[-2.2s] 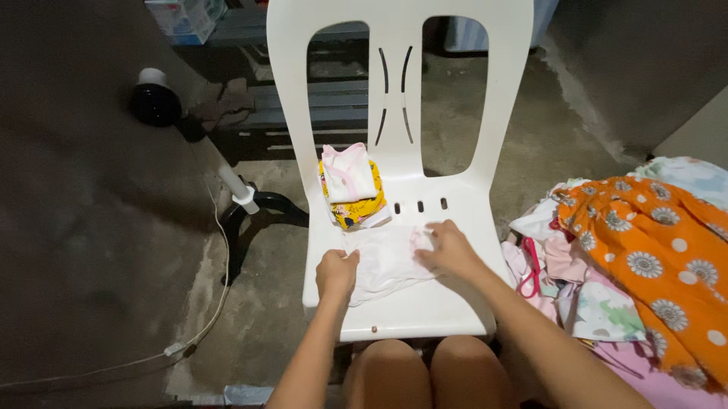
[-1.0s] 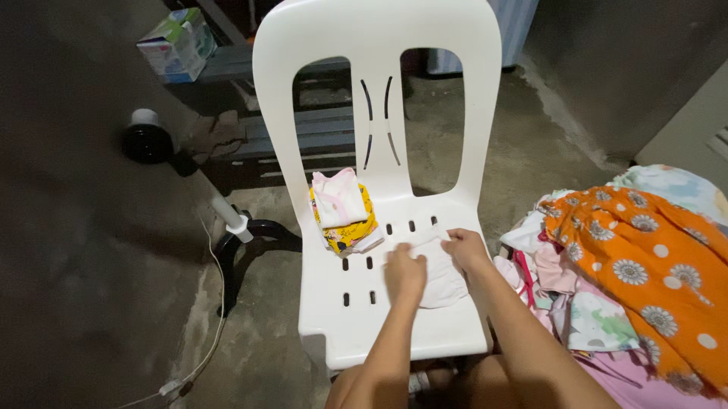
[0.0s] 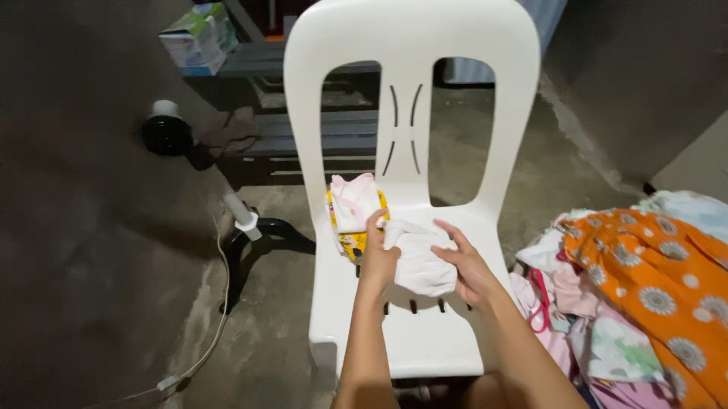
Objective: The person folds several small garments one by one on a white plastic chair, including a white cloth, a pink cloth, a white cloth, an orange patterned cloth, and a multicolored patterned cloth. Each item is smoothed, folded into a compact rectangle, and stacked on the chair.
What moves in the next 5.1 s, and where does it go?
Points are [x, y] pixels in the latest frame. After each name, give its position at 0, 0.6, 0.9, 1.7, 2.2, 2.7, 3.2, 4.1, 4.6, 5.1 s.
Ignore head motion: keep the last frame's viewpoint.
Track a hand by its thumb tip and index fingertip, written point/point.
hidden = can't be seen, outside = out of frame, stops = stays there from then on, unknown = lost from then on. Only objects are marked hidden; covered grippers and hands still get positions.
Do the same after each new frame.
small white garment: [419, 258] [366, 201] [347, 201] stops
orange floral garment: [660, 290] [660, 290] [660, 290] [660, 290] [660, 290] [660, 290] [709, 296] [546, 214] [411, 221] [423, 240]
left hand: [397, 254]/[390, 217] [337, 204]/[325, 170] [335, 212]/[322, 185] [333, 220]/[322, 219] [343, 207]/[329, 195] [531, 211]/[514, 182] [675, 268]/[672, 227] [528, 199]/[505, 192] [379, 194]/[385, 180] [405, 236]/[417, 220]
right hand: [436, 249]/[434, 227] [382, 217]/[376, 167] [360, 208]/[346, 165] [321, 215]/[317, 192] [330, 206]/[326, 186] [508, 198]/[499, 188] outside [610, 111]/[594, 113] [456, 200]/[448, 199] [431, 198]/[427, 201]

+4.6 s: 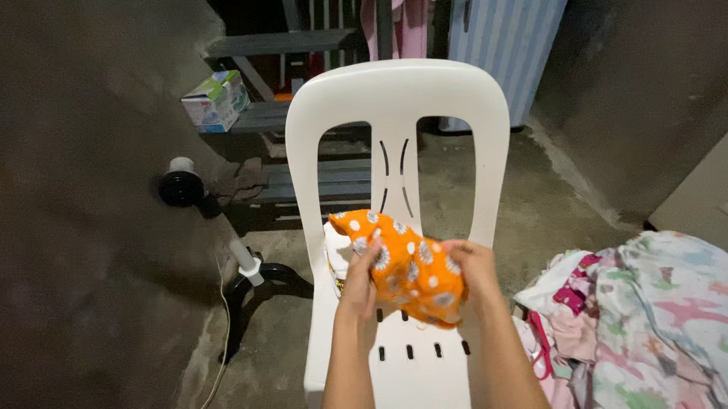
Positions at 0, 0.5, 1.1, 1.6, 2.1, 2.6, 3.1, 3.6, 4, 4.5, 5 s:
orange floral garment: [407, 267] [414, 280] [413, 283] [418, 290] [433, 275] [402, 276] [411, 280] [413, 268] [404, 277] [421, 269] [399, 266]
left hand: [375, 243]/[380, 230] [400, 283]/[412, 267] [407, 255]/[400, 269] [413, 259]/[416, 260] [412, 266]/[416, 267] [376, 246]/[388, 245] [376, 255]/[392, 251] [389, 265]/[387, 255] [371, 247]/[389, 242] [392, 268]/[398, 272] [358, 240]/[379, 231]
right hand: [449, 247]/[442, 246] [424, 246]/[422, 249] [429, 252]/[418, 253] [428, 258]/[422, 265] [469, 245]/[453, 237] [422, 268]/[416, 271] [437, 249]/[427, 251] [445, 255]/[433, 241] [421, 269]/[415, 263] [451, 250]/[434, 243] [436, 252]/[421, 247]

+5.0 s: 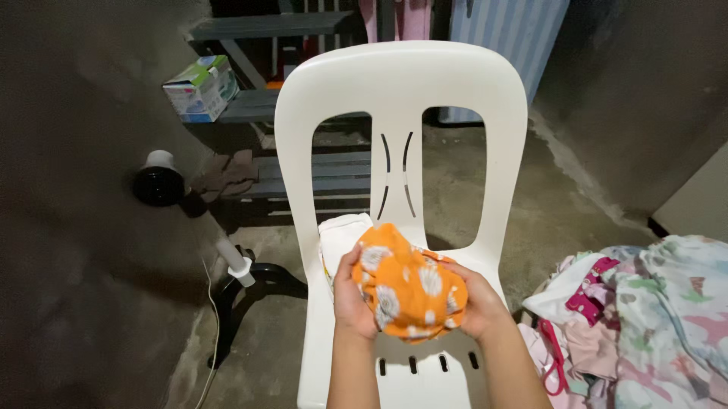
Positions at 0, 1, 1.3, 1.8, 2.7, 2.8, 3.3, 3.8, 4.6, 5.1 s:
orange floral garment: [408, 284] [417, 327] [406, 341] [411, 334] [446, 316] [446, 300] [463, 233] [446, 281] [462, 235] [475, 222]
left hand: [359, 249]/[383, 237] [412, 276]/[422, 271] [419, 279]/[425, 286] [433, 263]/[410, 287] [403, 248]/[397, 235] [403, 243]/[406, 231] [401, 178]/[389, 170] [368, 210]/[386, 201] [388, 159]/[406, 152] [368, 138]/[372, 117]
right hand: [445, 261]/[428, 254] [444, 255]/[419, 250] [413, 285]/[403, 283] [429, 270]/[411, 277] [499, 268]/[500, 255] [503, 238]/[507, 214] [559, 145]/[547, 154] [574, 217]/[578, 208] [594, 155]/[578, 137] [619, 120]/[595, 110]

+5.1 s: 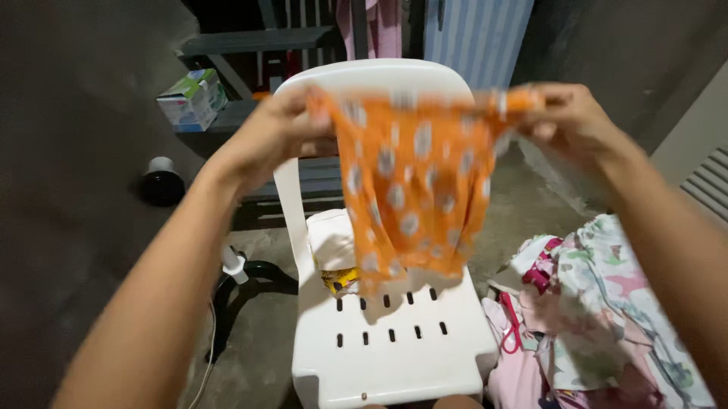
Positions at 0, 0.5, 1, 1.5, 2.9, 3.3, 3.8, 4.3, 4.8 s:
orange floral garment: [414, 187] [406, 278] [399, 247] [394, 230] [440, 235] [430, 256] [424, 227] [418, 292] [408, 272]
left hand: [330, 125]/[335, 111] [367, 190]/[377, 198] [354, 193]/[363, 199] [329, 190]/[335, 185] [400, 228]/[417, 221] [409, 224]/[390, 214] [386, 213]/[388, 199] [400, 324]/[401, 309] [382, 267]/[372, 249]
right hand: [511, 110]/[501, 104] [441, 208]/[435, 219] [459, 203]/[457, 207] [488, 168]/[477, 175] [452, 204]/[434, 206] [472, 213]/[458, 210] [464, 212]/[450, 193] [459, 322]/[455, 320] [424, 245]/[425, 247]

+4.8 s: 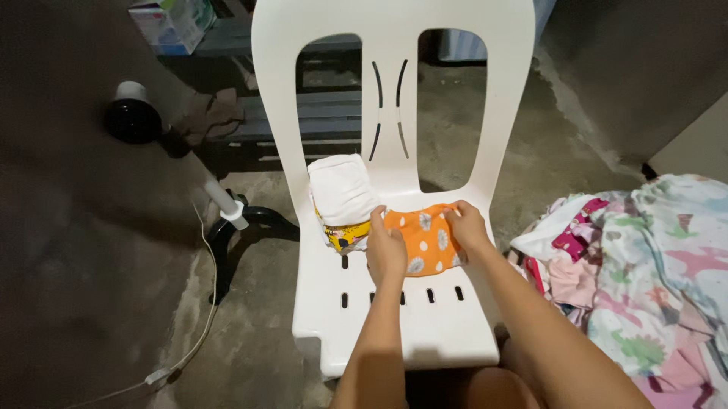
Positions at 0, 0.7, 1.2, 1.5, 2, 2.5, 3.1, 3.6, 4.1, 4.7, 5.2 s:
orange floral garment: [424, 240] [434, 235] [435, 238] [408, 230] [387, 215] [336, 176] [328, 174] [336, 182] stops
white multicolored dinosaur-print garment: [665, 273] [665, 273] [665, 273] [665, 273] [665, 273] [665, 273] [665, 273] [665, 273] [665, 273] [700, 287] [719, 293]
left hand: [394, 234]/[383, 212] [419, 249]/[409, 223] [405, 236]/[403, 234] [399, 228]/[407, 219] [368, 199]/[341, 184] [322, 179]/[312, 153] [307, 181]/[294, 175] [323, 185]/[296, 188] [450, 149]/[420, 135] outside outside
right hand: [445, 208]/[445, 210] [412, 238]/[412, 221] [416, 233]/[417, 221] [420, 214]/[418, 210] [400, 204]/[384, 202] [350, 150]/[339, 155] [310, 190]/[303, 163] [309, 209]/[308, 166] [401, 173]/[398, 171] outside outside

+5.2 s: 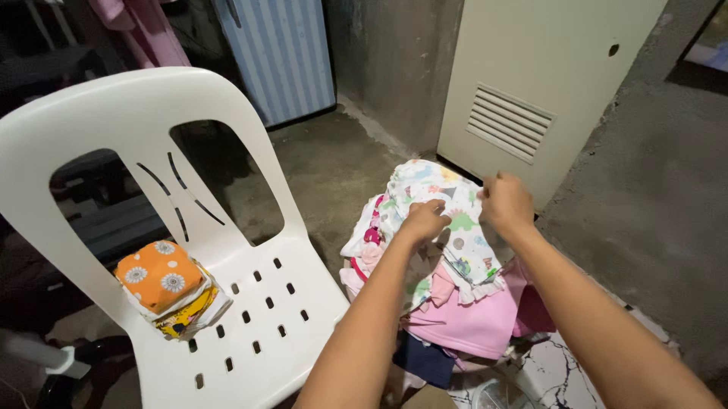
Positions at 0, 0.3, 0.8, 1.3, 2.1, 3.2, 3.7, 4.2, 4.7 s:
white multicolored dinosaur-print garment: [449, 227] [436, 211] [275, 227] [210, 263] [199, 285] [207, 287] [192, 284] [209, 283] [205, 282]
left hand: [448, 217]/[443, 203] [420, 179]/[435, 203] [266, 210]/[270, 185] [209, 271]/[214, 248] [167, 270]/[182, 261] [187, 272]/[180, 258] [159, 271]/[172, 262] [195, 266]/[206, 261] [196, 275]/[192, 266]
right hand: [479, 195]/[487, 194] [445, 159]/[447, 165] [287, 231]/[289, 238] [224, 226]/[213, 231] [222, 244]/[214, 250] [225, 269]/[229, 266] [197, 262]/[197, 258] [215, 255]/[207, 254] [217, 253]/[210, 248]

